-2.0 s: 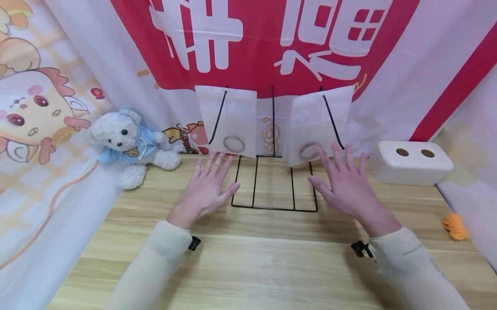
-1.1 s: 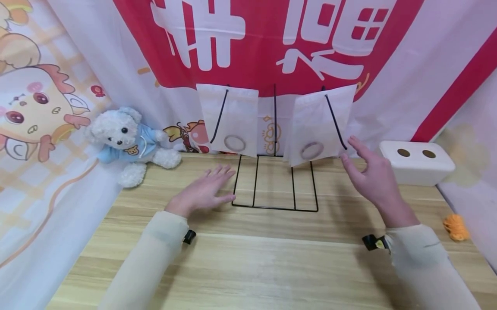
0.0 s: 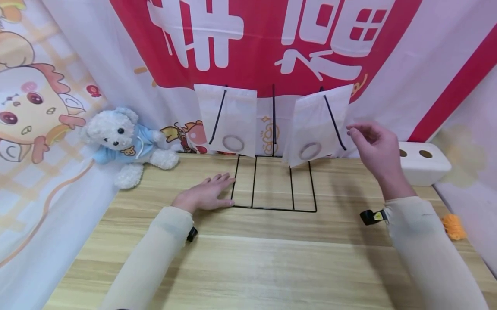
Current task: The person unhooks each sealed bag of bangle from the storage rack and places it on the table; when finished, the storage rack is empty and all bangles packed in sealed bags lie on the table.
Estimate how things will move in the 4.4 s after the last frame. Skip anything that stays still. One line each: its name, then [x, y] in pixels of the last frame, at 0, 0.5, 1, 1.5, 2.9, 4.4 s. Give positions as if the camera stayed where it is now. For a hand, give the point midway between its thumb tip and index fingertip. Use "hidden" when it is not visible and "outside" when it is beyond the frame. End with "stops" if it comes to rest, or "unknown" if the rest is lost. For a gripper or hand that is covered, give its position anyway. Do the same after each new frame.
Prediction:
right hand: [346, 127] [342, 115] [345, 107] [348, 96] [350, 97] [350, 104]

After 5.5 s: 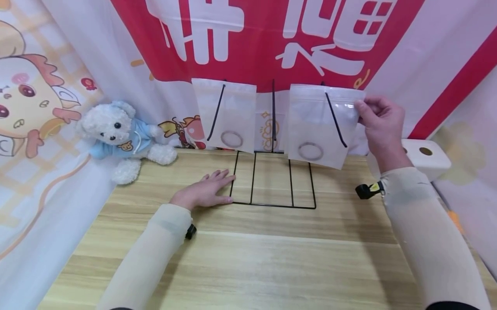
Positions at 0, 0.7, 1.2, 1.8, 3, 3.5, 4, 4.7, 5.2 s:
sealed white bag with brownish bangle: [322, 127] [323, 135] [326, 143] [328, 153] [335, 171] [338, 179] [351, 187] [370, 204] [364, 197]
right hand: [353, 99] [358, 105] [362, 115] [366, 124] [377, 144] [384, 152] [399, 163] [415, 182] [408, 174]

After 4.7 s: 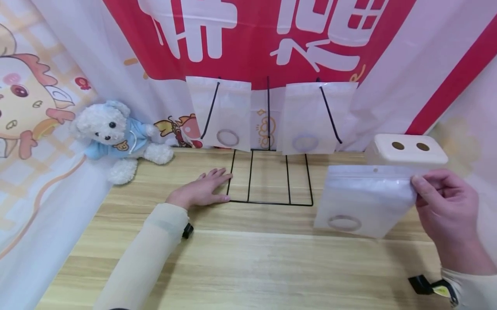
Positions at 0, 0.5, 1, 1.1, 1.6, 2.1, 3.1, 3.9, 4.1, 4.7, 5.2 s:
sealed white bag with brownish bangle: [366, 201] [360, 194] [354, 186] [352, 185] [346, 188] [342, 191] [339, 194] stops
right hand: [411, 178] [404, 170] [390, 152] [385, 150] [366, 151] [359, 159] [354, 164] [357, 164] [357, 162] [361, 146] [362, 121]

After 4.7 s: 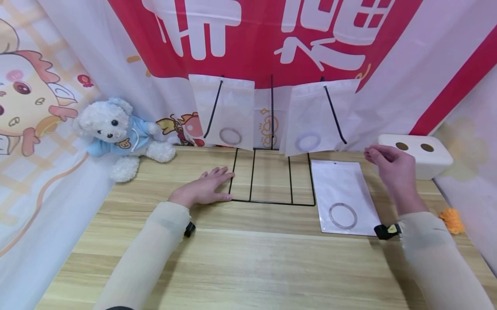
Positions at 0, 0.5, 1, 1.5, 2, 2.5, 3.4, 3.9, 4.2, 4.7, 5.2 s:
sealed white bag with lavender bangle: [318, 118] [318, 118] [318, 118] [318, 118] [317, 119] [317, 119] [321, 120] [320, 125] [322, 128] [324, 136] [326, 142]
right hand: [365, 146] [367, 121] [360, 98] [352, 91] [351, 91] [351, 92] [353, 90] [353, 93] [355, 96] [360, 103] [366, 110]

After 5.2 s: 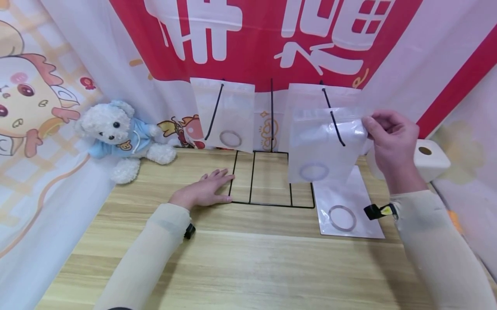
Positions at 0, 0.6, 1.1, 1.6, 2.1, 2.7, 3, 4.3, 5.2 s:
sealed white bag with lavender bangle: [325, 145] [329, 155] [332, 165] [333, 172] [338, 177] [365, 192] [384, 199] [420, 212] [404, 210]
right hand: [364, 113] [368, 123] [372, 133] [375, 142] [383, 147] [414, 161] [432, 166] [452, 180] [425, 169]

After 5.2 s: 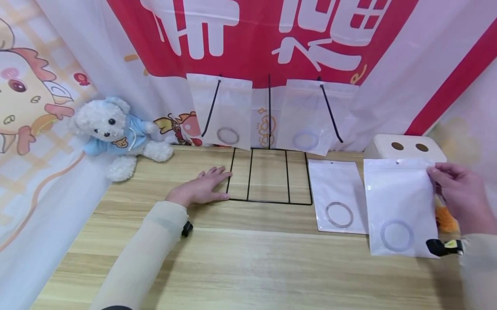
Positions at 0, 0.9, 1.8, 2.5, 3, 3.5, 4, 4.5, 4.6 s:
sealed white bag with lavender bangle: [401, 207] [394, 212] [393, 214] stops
right hand: [422, 166] [412, 173] [409, 179] [408, 182] [414, 168] [400, 142] [377, 108] [358, 91] [354, 90]

